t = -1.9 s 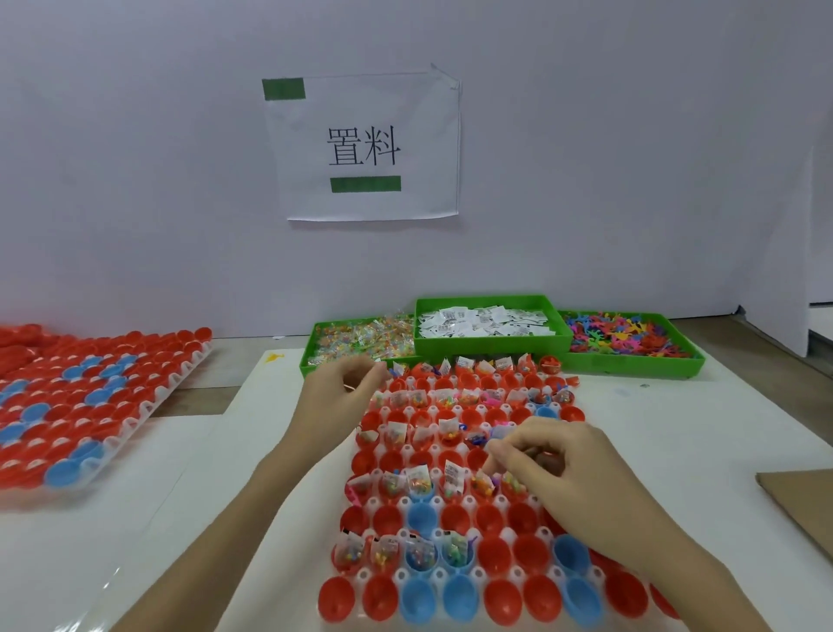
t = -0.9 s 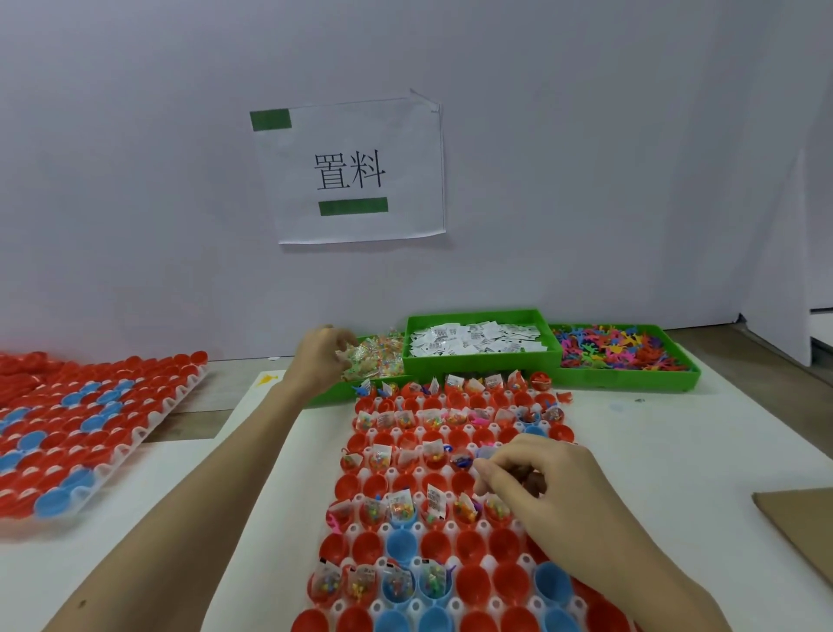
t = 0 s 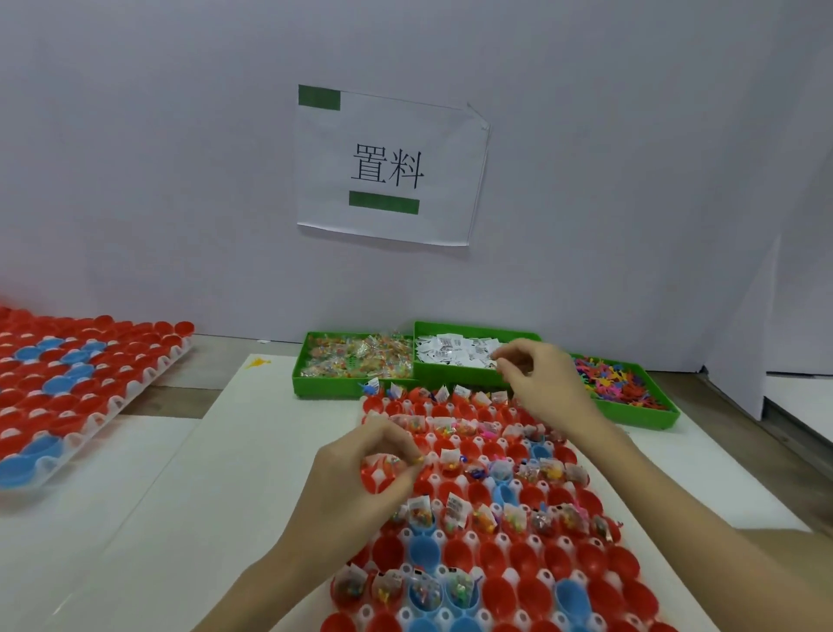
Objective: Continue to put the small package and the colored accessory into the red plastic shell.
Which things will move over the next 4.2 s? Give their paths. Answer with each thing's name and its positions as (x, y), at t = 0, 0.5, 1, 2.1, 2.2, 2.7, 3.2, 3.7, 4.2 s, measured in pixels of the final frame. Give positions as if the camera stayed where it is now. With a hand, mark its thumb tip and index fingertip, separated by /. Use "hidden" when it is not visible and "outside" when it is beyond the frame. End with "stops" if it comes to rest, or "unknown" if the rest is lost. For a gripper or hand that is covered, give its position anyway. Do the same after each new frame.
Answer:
clear packet of small beads: (423, 460) (393, 431) (411, 443) (450, 490) (450, 490) (431, 472) (433, 468) (429, 469) (440, 477)
small white paper slip: hidden (476, 361) (487, 353) (455, 481) (454, 480) (429, 463) (430, 460) (427, 460) (437, 471)
left hand: (418, 467)/(419, 457) (392, 439)/(405, 414) (413, 452)/(411, 436) (453, 494)/(454, 465) (456, 496)/(460, 457) (432, 475)/(441, 463) (430, 477)/(440, 459) (429, 471)/(437, 461) (437, 483)/(446, 471)
right hand: (498, 362)/(489, 356) (474, 364)/(481, 364) (493, 350)/(490, 348) (454, 492)/(467, 412) (453, 491)/(464, 409) (593, 366)/(585, 367) (574, 382)/(578, 383) (603, 375)/(602, 378) (620, 378)/(619, 382)

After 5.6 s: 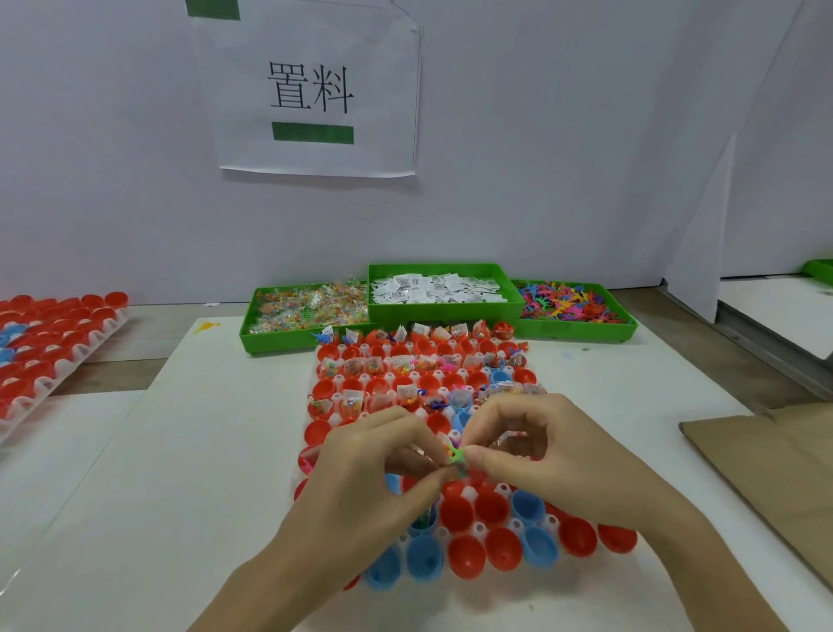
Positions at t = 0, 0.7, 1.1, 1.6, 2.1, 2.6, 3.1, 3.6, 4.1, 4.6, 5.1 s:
clear packet of small beads: (457, 469) (458, 507) (457, 509) (456, 512) stops
green plastic accessory: (457, 456) (458, 498) (457, 503) stops
clear packet of small beads: hidden hidden hidden hidden hidden hidden hidden (312, 302) (409, 390) (400, 409) (373, 389)
left hand: (456, 476)/(452, 461) (474, 516)/(459, 500) (469, 520)/(450, 507) (462, 506)/(455, 493) (463, 515)/(444, 501) (391, 326)/(390, 333) (330, 317)/(331, 312) (307, 296)/(311, 301) (399, 396)/(407, 380) (390, 416)/(399, 396) (367, 396)/(376, 379)
right hand: (466, 450)/(466, 453) (463, 489)/(453, 494) (459, 496)/(448, 502) (452, 515)/(455, 499) (456, 508)/(457, 499) (472, 429)/(461, 443) (480, 403)/(480, 429) (486, 402)/(484, 426) (500, 380)/(493, 395) (465, 287)/(450, 284) (431, 299)/(447, 297)

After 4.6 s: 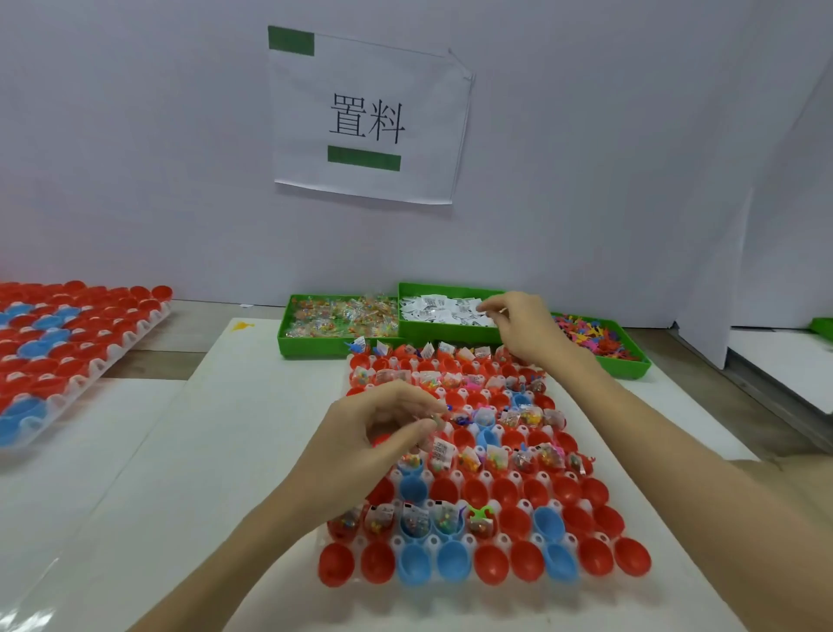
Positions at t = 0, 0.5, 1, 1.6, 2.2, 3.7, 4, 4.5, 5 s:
clear packet of small beads: (441, 420) (415, 399) (411, 395) (406, 391) (395, 382) (408, 412) (412, 410) (439, 420) (499, 469)
small white paper slip: hidden hidden (457, 315) (487, 305) (473, 312) (413, 404) (416, 406) (440, 412) (502, 463)
small colored plastic accessory: hidden hidden hidden hidden hidden (558, 328) (548, 331) (446, 419) (503, 471)
left hand: (431, 425)/(441, 407) (409, 405)/(419, 390) (408, 400)/(414, 386) (397, 395)/(402, 382) (393, 384)/(387, 376) (409, 403)/(415, 390) (413, 407)/(418, 392) (439, 423)/(444, 402) (501, 476)/(509, 453)
right hand: (494, 313)/(479, 309) (458, 321)/(471, 320) (457, 315)/(468, 325) (495, 301)/(492, 299) (473, 312)/(474, 312) (559, 327)/(563, 330) (554, 328)/(552, 330) (447, 422)/(445, 413) (502, 472)/(505, 464)

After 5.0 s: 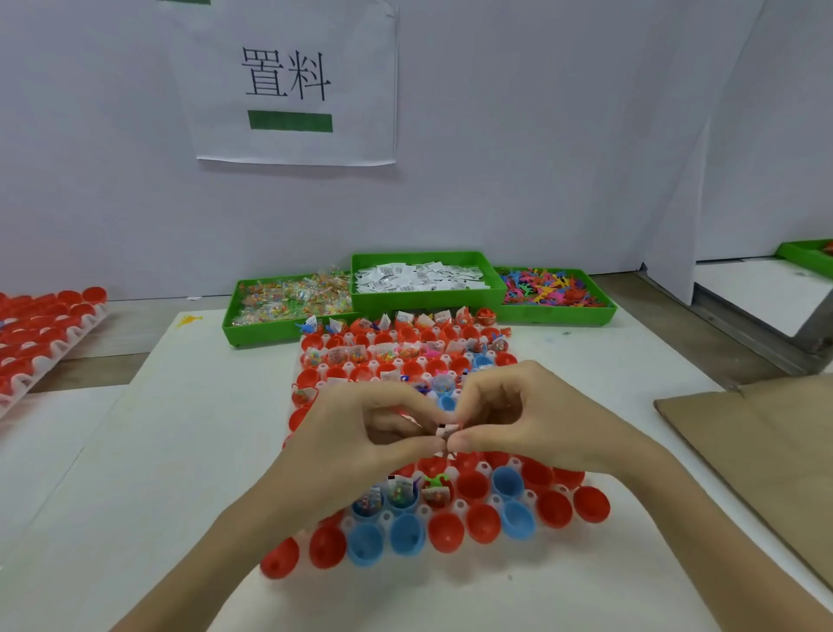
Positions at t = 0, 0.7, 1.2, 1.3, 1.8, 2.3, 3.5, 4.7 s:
clear packet of small beads: (444, 437) (473, 478) (471, 484) stops
small white paper slip: (446, 430) (473, 474) hidden hidden hidden hidden hidden hidden
small colored plastic accessory: (448, 438) (475, 476) hidden hidden hidden hidden hidden hidden
clear packet of small beads: hidden hidden hidden hidden hidden hidden (338, 372) (323, 366)
left hand: (445, 444)/(453, 418) (472, 480)/(475, 472) (462, 475)/(477, 476) (461, 475)/(473, 476) (470, 458)/(474, 461) (307, 280)/(303, 281) (332, 376)/(354, 364) (319, 367)/(320, 357)
right hand: (447, 439)/(450, 430) (481, 474)/(476, 474) (480, 479)/(470, 476) (480, 471)/(474, 471) (471, 416)/(474, 426) (438, 317)/(436, 362) (456, 305)/(444, 302) (413, 257)/(418, 265)

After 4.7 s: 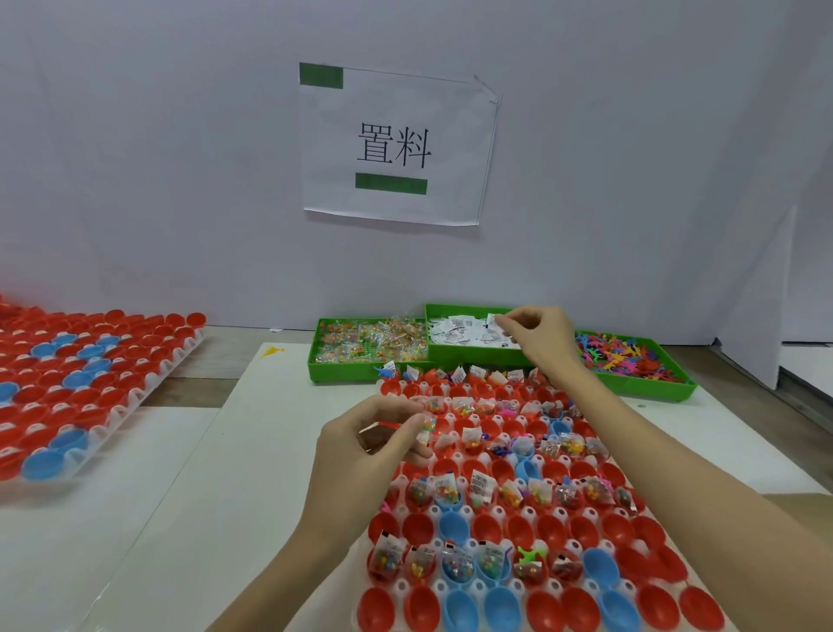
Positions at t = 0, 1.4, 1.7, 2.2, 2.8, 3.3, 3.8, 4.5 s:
clear packet of small beads: (427, 420) (461, 457) (453, 449) (453, 451) (468, 456) (482, 460) (495, 451) (502, 449)
small white paper slip: (495, 321) (465, 452) (455, 445) (455, 448) (471, 453) (485, 457) (488, 445) (504, 440)
orange-red plastic accessory: hidden hidden hidden (591, 351) (512, 429) (498, 452) (495, 443) (493, 446)
left hand: (421, 420)/(426, 411) (463, 449)/(465, 429) (453, 439)/(454, 425) (455, 443)/(455, 430) (468, 452)/(471, 436) (480, 463)/(480, 433) (492, 461)/(495, 431) (504, 458)/(494, 441)
right hand: (496, 316)/(499, 324) (560, 343)/(546, 348) (585, 362)/(583, 358) (597, 346)/(599, 359) (519, 427)/(509, 430) (506, 442)/(502, 443) (505, 440)/(500, 439) (503, 448)/(499, 434)

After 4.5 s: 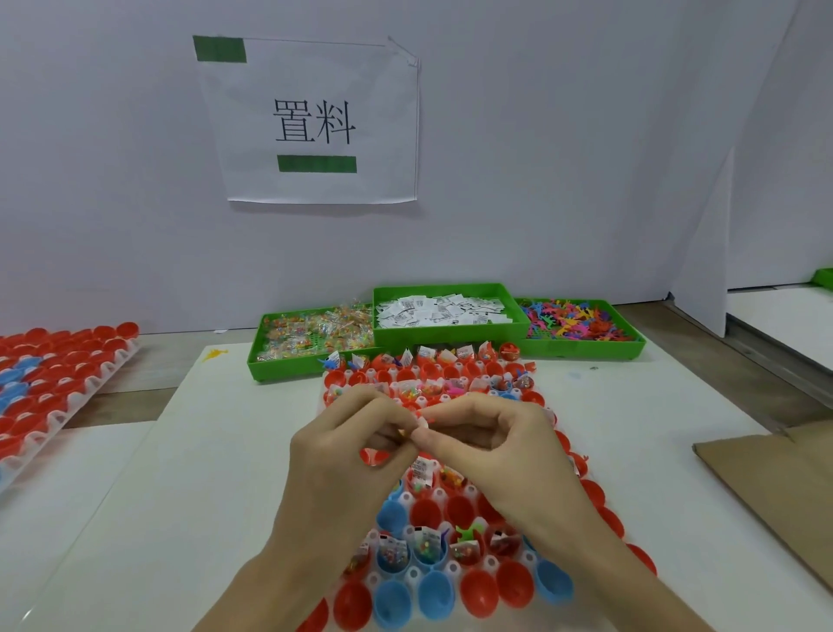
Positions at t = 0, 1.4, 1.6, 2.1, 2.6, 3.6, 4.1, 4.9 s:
clear packet of small beads: (418, 434) (543, 540) stops
small white paper slip: (420, 425) hidden hidden hidden hidden (548, 535) stops
left hand: (427, 442)/(417, 426) (556, 536)/(540, 493) (555, 538)/(535, 518) (553, 532)/(558, 529) (542, 545)/(553, 543) (494, 419)/(483, 438) (296, 340)/(296, 336) (292, 337)/(292, 327)
right hand: (421, 433)/(419, 418) (556, 529)/(541, 528) (556, 530)/(536, 529) (550, 525)/(536, 529) (557, 538)/(545, 532) (508, 368)/(500, 384) (516, 358)/(502, 369) (517, 364)/(505, 377)

